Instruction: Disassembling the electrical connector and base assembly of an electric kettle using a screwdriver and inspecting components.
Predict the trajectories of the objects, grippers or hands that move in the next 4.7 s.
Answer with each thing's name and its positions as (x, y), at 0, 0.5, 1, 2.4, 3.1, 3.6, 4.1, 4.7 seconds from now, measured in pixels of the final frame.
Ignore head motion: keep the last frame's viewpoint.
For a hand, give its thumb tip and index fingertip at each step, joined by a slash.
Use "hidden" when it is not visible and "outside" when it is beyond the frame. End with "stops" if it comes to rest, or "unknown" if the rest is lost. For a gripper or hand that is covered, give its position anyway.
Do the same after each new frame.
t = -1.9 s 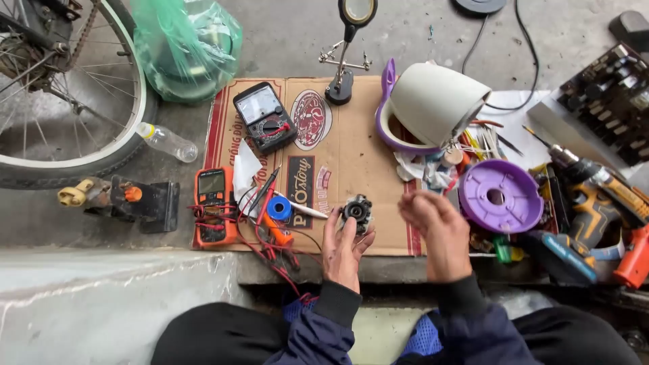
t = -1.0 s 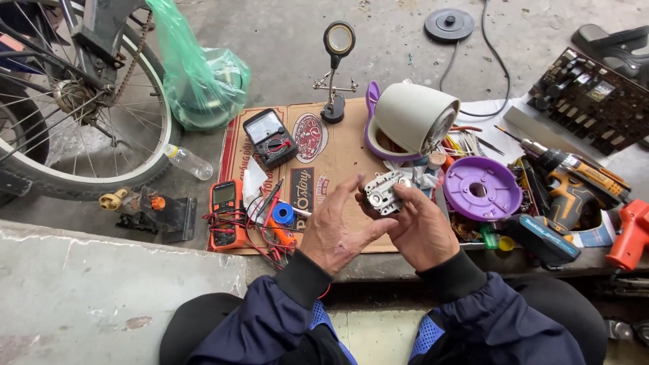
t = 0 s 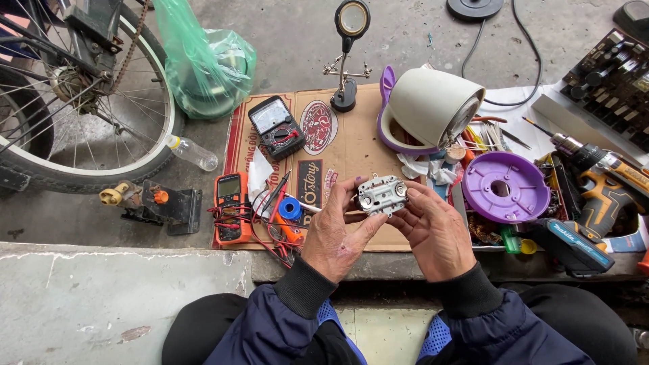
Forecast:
black and metal kettle connector: (381, 195) (383, 196) (381, 198) (379, 196) (386, 201) (384, 205) (373, 241) (366, 276)
left hand: (386, 217)/(364, 178) (385, 219)/(366, 178) (381, 218)/(362, 177) (377, 217)/(361, 175) (382, 223)/(368, 182) (377, 220)/(371, 177) (365, 259)/(357, 227) (353, 292)/(351, 267)
right hand: (414, 191)/(403, 182) (416, 197)/(405, 185) (414, 199)/(404, 187) (423, 213)/(417, 181) (413, 198)/(411, 179) (404, 204)/(403, 187) (394, 253)/(391, 241) (390, 280)/(384, 281)

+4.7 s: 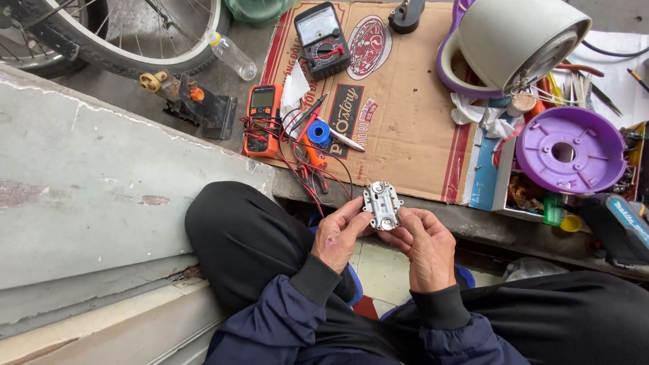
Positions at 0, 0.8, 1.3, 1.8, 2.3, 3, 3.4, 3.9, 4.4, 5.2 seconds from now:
black and metal kettle connector: (382, 206) (377, 207) (375, 209) (370, 202) (366, 202) (366, 206) (366, 207) stops
left hand: (366, 217)/(370, 195) (367, 220)/(367, 197) (366, 221)/(367, 198) (371, 221)/(364, 199) (370, 222)/(356, 192) (378, 228)/(353, 190) (378, 228)/(352, 190) (379, 230)/(352, 191) (375, 222)/(353, 194) (357, 212)/(352, 192)
right hand: (406, 214)/(400, 214) (391, 212)/(392, 216) (392, 213)/(392, 215) (384, 215)/(382, 204) (387, 214)/(374, 208) (394, 213)/(359, 212) (393, 215)/(359, 215) (393, 216)/(359, 217) (399, 216)/(361, 225) (387, 218)/(362, 219)

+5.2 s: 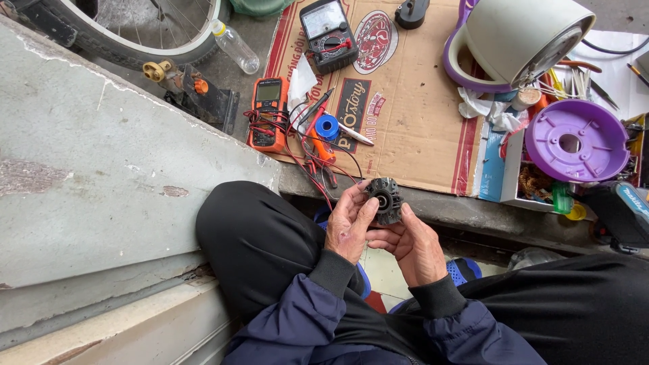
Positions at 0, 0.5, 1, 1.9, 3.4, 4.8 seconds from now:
black and metal kettle connector: (383, 201) (386, 204) (389, 206) (391, 199) (385, 205) (414, 202)
left hand: (379, 202)/(370, 181) (381, 210)/(364, 186) (387, 221)/(369, 198) (391, 211)/(375, 183) (367, 199)/(396, 189) (396, 188)/(409, 178)
right hand: (409, 207)/(381, 209) (414, 205)/(389, 209) (420, 209)/(407, 202) (394, 217)/(406, 197) (368, 245)/(377, 212) (488, 191)/(473, 180)

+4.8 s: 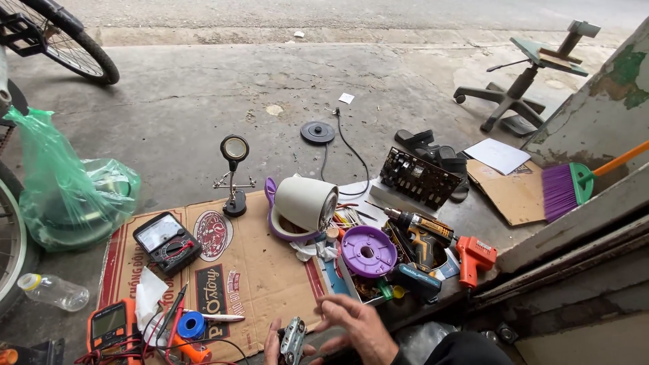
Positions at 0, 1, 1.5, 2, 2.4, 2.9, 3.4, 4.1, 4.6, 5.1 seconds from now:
left hand: (271, 336)/(279, 320) (278, 322)/(293, 322) unknown
right hand: (325, 305)/(316, 300) (402, 232)/(413, 209) (395, 238)/(404, 222) (403, 239)/(411, 226) (410, 227)/(411, 236) (413, 232)/(415, 215) (409, 234)/(416, 218) (417, 224)/(415, 226) (416, 227)/(419, 216) (414, 229)/(417, 218)

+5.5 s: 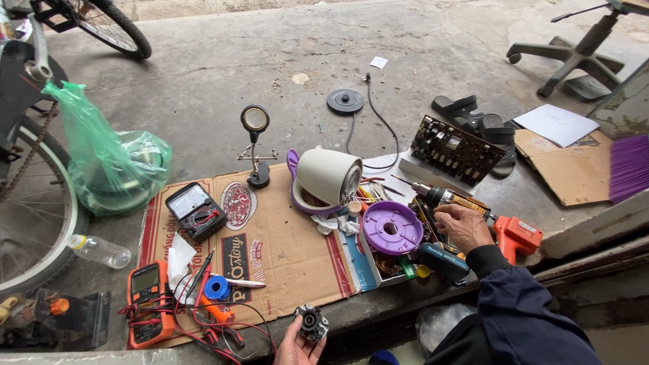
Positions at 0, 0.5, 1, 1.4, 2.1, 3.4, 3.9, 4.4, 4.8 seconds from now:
black and metal kettle connector: (311, 322) (311, 324) (312, 326) (312, 329) (314, 330) (307, 334) (313, 327) (328, 321) (327, 316)
yellow and black cordless drill: (446, 213) (446, 213) (446, 213) (446, 213) (446, 213) (476, 220) (561, 238) outside outside
left hand: (296, 320)/(309, 316) (299, 323)/(311, 318) (299, 325)/(310, 318) (300, 327)/(309, 319) (300, 328)/(310, 321) (296, 332)/(306, 327) (301, 325)/(312, 320) (320, 321)/(328, 318) (320, 316)/(328, 315)
right hand: (439, 215)/(435, 214) (430, 217)/(433, 208) (431, 219)/(434, 210) (432, 220)/(434, 212) (447, 210)/(448, 203) (444, 241)/(469, 242) (508, 255)/(509, 252) outside outside

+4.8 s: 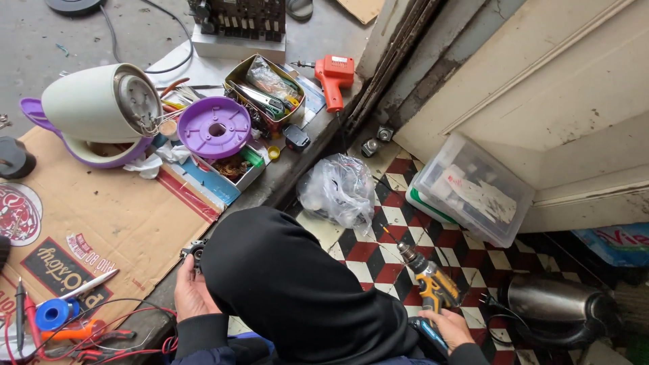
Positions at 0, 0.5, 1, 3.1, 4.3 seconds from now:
black and metal kettle connector: (196, 254) (193, 274) (198, 277) (223, 287) (172, 252)
yellow and black cordless drill: (434, 292) (441, 270) (447, 248) hidden hidden
left hand: (188, 260)/(197, 253) (182, 281)/(192, 273) (182, 284)/(193, 275) (206, 290)/(211, 277) (160, 258)/(163, 253)

